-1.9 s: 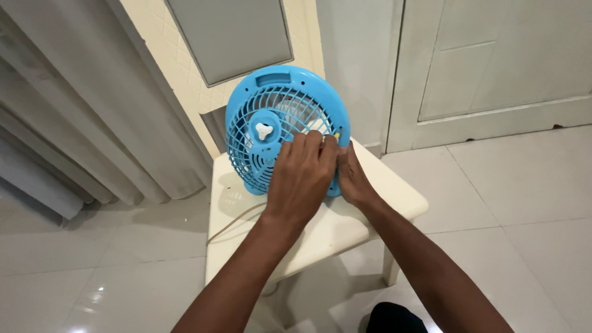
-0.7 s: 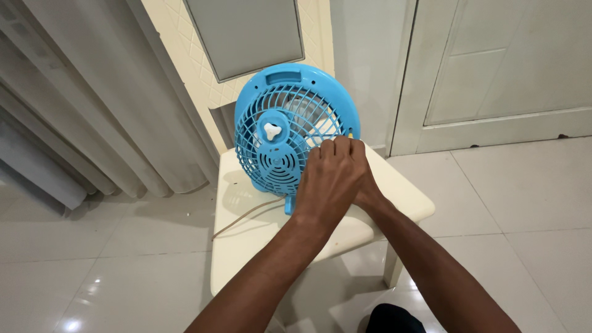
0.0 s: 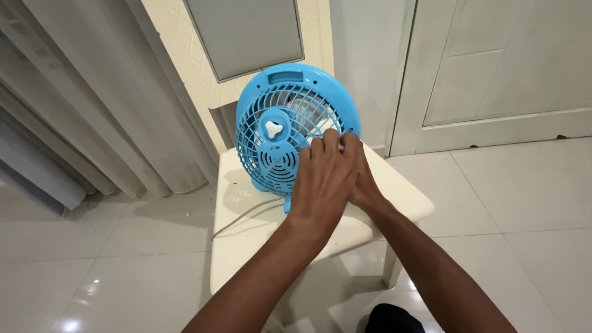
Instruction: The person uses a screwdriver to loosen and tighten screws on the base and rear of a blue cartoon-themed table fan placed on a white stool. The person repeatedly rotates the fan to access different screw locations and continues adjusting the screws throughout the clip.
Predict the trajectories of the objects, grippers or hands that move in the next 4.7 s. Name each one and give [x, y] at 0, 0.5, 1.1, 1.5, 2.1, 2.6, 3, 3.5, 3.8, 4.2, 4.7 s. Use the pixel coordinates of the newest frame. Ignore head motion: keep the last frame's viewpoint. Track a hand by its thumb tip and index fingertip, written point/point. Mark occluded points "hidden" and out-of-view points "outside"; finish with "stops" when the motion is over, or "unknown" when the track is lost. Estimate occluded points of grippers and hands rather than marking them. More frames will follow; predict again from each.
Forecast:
right hand: [321, 171]/[336, 140] [321, 177]/[333, 152] [317, 175]/[335, 143] [319, 174]/[329, 150] [319, 180]/[329, 152] [318, 176]/[328, 149] stops

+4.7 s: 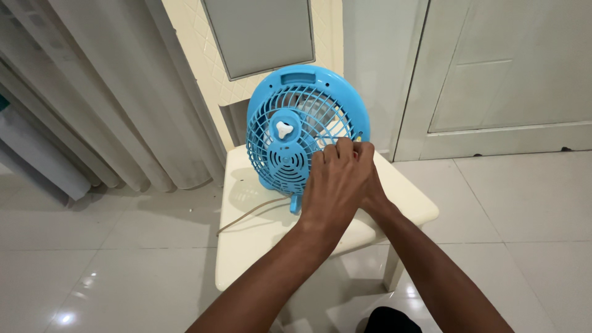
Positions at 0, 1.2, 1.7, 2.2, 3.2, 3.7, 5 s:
small yellow screwdriver: [359, 140] [356, 141] [347, 141] [346, 144] hidden hidden hidden
left hand: [346, 168]/[352, 153] [345, 169]/[346, 152] [342, 161]/[340, 149] [339, 157]/[331, 156] [342, 169]/[343, 153] [342, 169]/[340, 154] [344, 174]/[342, 153]
right hand: [326, 178]/[341, 149] [330, 177]/[349, 147] [351, 154]/[346, 141] [357, 153]/[353, 148] [327, 176]/[343, 149] [330, 171]/[347, 148] [325, 180]/[347, 149]

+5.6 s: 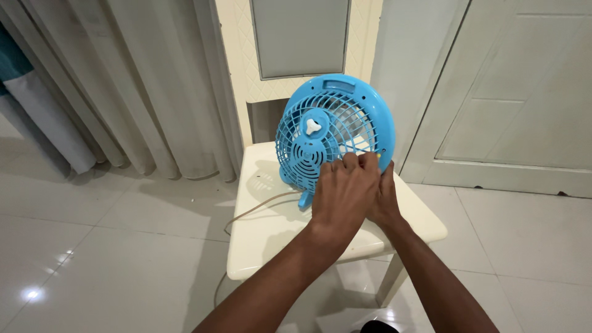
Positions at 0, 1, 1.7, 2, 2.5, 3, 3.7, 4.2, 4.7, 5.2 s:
small yellow screwdriver: [377, 155] [377, 159] [364, 146] [358, 140] [346, 129] [350, 112] [348, 113] [349, 118] [356, 115] hidden
left hand: [371, 172]/[361, 167] [371, 173]/[363, 169] [364, 178]/[363, 164] [369, 174]/[363, 167] [344, 146]/[334, 138] [347, 124]/[339, 117] [348, 128]/[338, 121] [345, 134]/[336, 130] [343, 131]/[343, 128] [343, 129]/[349, 121]
right hand: [347, 182]/[366, 161] [348, 182]/[363, 162] [349, 181]/[363, 162] [351, 179]/[362, 162] [377, 169]/[375, 157] [380, 168]/[377, 155] [386, 164]/[380, 150] [378, 108]/[371, 101] stops

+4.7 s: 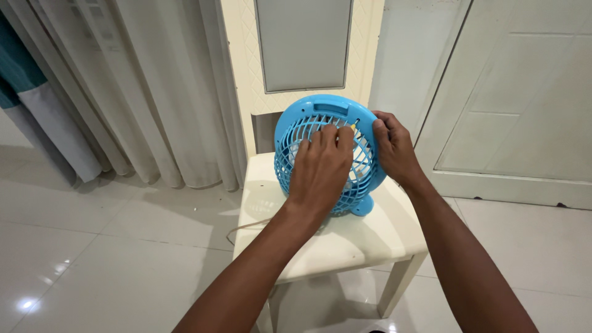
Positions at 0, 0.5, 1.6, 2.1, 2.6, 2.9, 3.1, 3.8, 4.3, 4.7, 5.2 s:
left hand: [341, 144]/[342, 141] [342, 142]/[347, 135] [357, 134]/[341, 138] [345, 149]/[350, 134] [348, 147]/[352, 137] [355, 145]/[353, 135] [342, 156]/[350, 130] [343, 152]/[350, 134] [342, 153]/[349, 132] stops

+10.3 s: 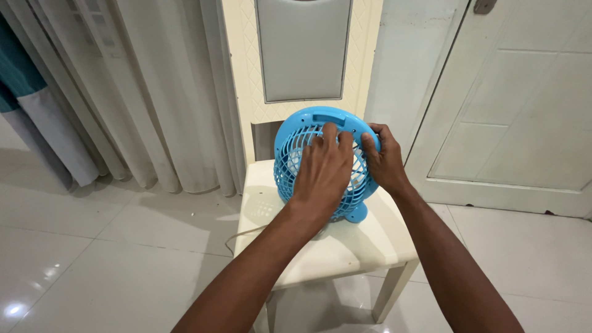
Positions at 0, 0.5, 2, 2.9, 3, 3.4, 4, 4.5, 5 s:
small yellow screwdriver: hidden hidden [343, 142] [285, 144] [286, 144] [290, 140] [291, 138] [289, 139] [287, 142]
left hand: [336, 160]/[343, 141] [339, 159]/[345, 139] [334, 160]/[331, 149] [285, 160]/[277, 152] [286, 161]/[278, 153] [282, 162]/[282, 148] [283, 166]/[286, 145] [284, 156]/[280, 143] [292, 152]/[281, 147]
right hand: [365, 135]/[365, 130] [364, 135]/[365, 130] [366, 134]/[365, 129] [344, 127]/[350, 114] [333, 128]/[341, 114] [328, 129]/[336, 118] stops

